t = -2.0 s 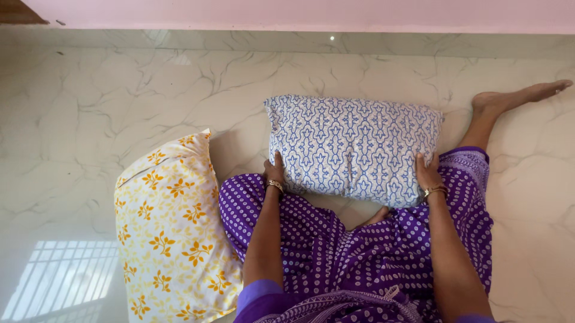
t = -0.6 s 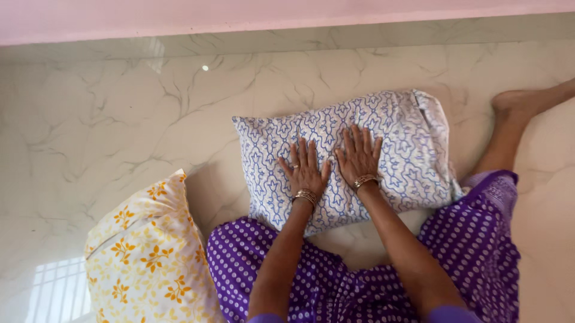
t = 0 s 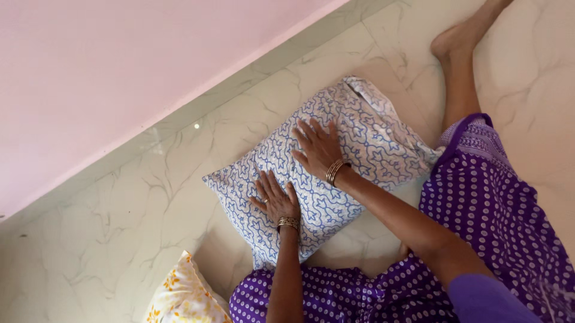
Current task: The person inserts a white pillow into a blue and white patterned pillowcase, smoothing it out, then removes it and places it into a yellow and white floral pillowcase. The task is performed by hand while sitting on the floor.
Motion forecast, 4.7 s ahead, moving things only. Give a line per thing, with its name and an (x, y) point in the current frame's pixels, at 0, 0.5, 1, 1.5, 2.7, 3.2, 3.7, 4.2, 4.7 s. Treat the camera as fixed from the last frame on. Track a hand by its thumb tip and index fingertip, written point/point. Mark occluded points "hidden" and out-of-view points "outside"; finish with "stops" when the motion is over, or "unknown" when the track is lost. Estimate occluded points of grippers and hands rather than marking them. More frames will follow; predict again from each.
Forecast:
pillow in blue patterned pillowcase: (319, 170) (325, 169) (320, 166) (310, 172) (312, 165) (320, 164) (323, 158) (339, 183) (300, 158)
left hand: (289, 182)/(269, 171) (291, 184)/(271, 172) (292, 183)/(273, 171) (251, 169)/(227, 159) (297, 186)/(283, 168) (278, 191)/(266, 177) (273, 192)/(261, 176) (307, 186)/(296, 169) (288, 182)/(286, 166)
right hand: (295, 151)/(299, 127) (329, 125)/(339, 105) (306, 151)/(309, 126) (299, 162)/(300, 140) (285, 196)/(280, 176) (332, 146)/(338, 121) (331, 125)/(335, 104) (390, 184)/(395, 165) (381, 204)/(375, 192)

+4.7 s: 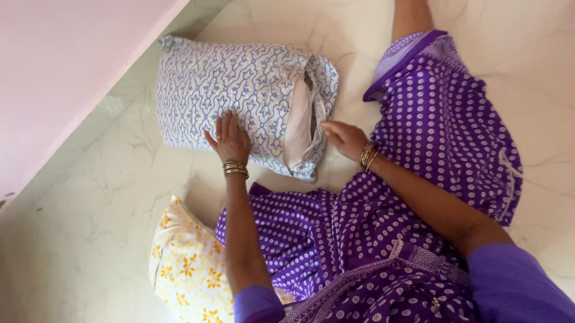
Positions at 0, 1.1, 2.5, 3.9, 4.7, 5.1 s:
pillow in blue patterned pillowcase: (244, 103) (272, 133) (258, 106) (270, 121) (286, 114) (273, 101)
left hand: (240, 130)/(235, 115) (307, 169)/(302, 170) (321, 155)/(321, 150) (259, 127)/(239, 114) (214, 120)/(197, 118) (256, 145)/(236, 138)
right hand: (330, 133)/(324, 123) (335, 120)/(331, 119) (340, 114)/(327, 120) (252, 91)/(246, 71) (255, 102)/(248, 84) (266, 120)/(254, 104)

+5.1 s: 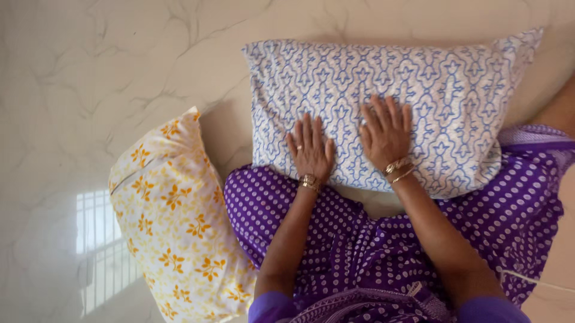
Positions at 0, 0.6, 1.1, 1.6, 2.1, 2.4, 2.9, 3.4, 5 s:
pillow in blue patterned pillowcase: (382, 115) (379, 128) (369, 118) (368, 114) (366, 120) (370, 125) (370, 124) (368, 125) (358, 120)
left hand: (330, 138)/(315, 116) (322, 139)/(310, 118) (345, 106)/(336, 82) (288, 99)/(274, 81) (275, 133)/(260, 129) (272, 130)/(271, 141) (258, 116)/(248, 106) (322, 104)/(308, 85) (259, 125)/(259, 136)
right hand: (363, 127)/(365, 105) (372, 136)/(376, 116) (348, 107)/(356, 87) (370, 90)/(384, 66) (430, 126)/(464, 114) (469, 131)/(473, 131) (509, 96)/(506, 94) (403, 96)/(419, 75) (424, 117)/(433, 112)

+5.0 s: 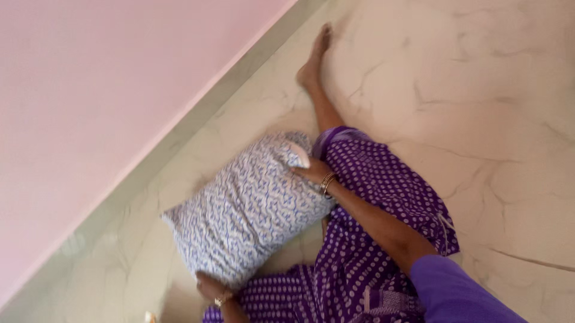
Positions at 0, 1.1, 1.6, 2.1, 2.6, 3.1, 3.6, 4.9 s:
pillow in blue patterned pillowcase: (249, 206) hidden hidden hidden (410, 119) stops
yellow floral pillowcase: (150, 318) (150, 318) outside outside (203, 195) (228, 190) (228, 201) (252, 196)
white pillow: hidden hidden hidden hidden hidden (256, 178) (249, 185) (280, 208)
left hand: (194, 270)/(204, 279) outside outside outside (60, 248)/outside (276, 234)/(259, 227) (286, 238)/(280, 237) (288, 249)/(292, 245)
right hand: (291, 170)/(297, 162) (331, 134)/(326, 136) (277, 172)/(276, 170) (301, 179)/(300, 179) (303, 200)/(301, 198) (300, 241)/(299, 239) (261, 212)/(260, 209) (298, 239)/(293, 232)

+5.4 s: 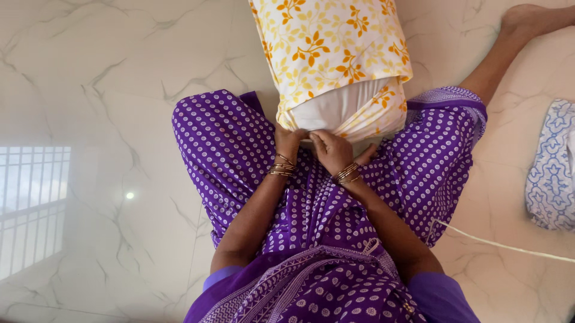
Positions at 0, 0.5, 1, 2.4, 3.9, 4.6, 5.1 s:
yellow floral pillowcase: (332, 49) (344, 43) (331, 25) (366, 13) (394, 31) (462, 49) (453, 44)
white pillow: (334, 103) (346, 96) (326, 85) (314, 80) (342, 106) (367, 155) (365, 152)
left hand: (304, 130)/(295, 115) (312, 128)/(301, 119) (293, 116)/(281, 107) (294, 119)/(303, 129) (318, 81)/(301, 70) (386, 184)/(383, 169) (383, 179)/(376, 165)
right hand: (311, 137)/(312, 131) (319, 119)/(319, 112) (357, 78)/(368, 78) (349, 126)/(350, 122) (365, 125)/(367, 120) (389, 153)/(406, 127) (395, 152)/(403, 138)

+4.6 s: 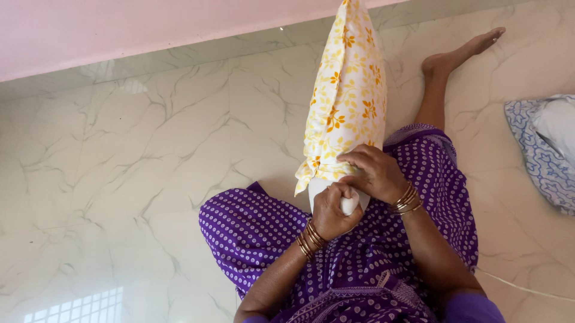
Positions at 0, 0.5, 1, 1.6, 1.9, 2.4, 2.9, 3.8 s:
yellow floral pillowcase: (346, 94) (340, 94) (339, 87) (337, 70) (334, 78) (343, 87) (334, 98) (458, 70)
white pillow: (331, 187) (324, 186) (332, 172) (294, 118) (282, 121) (295, 129) (278, 132) (268, 140)
left hand: (358, 203)/(347, 192) (353, 200)/(339, 191) (364, 225)/(354, 218) (288, 155)/(272, 146) (310, 164)/(304, 158) (257, 171)/(253, 170) (297, 170)/(286, 137) (278, 167)/(266, 153)
right hand: (341, 178)/(342, 155) (347, 176)/(346, 164) (352, 124)/(350, 125) (335, 128)/(340, 123) (322, 153)/(329, 142) (366, 125)/(374, 122) (367, 122)/(363, 133) outside

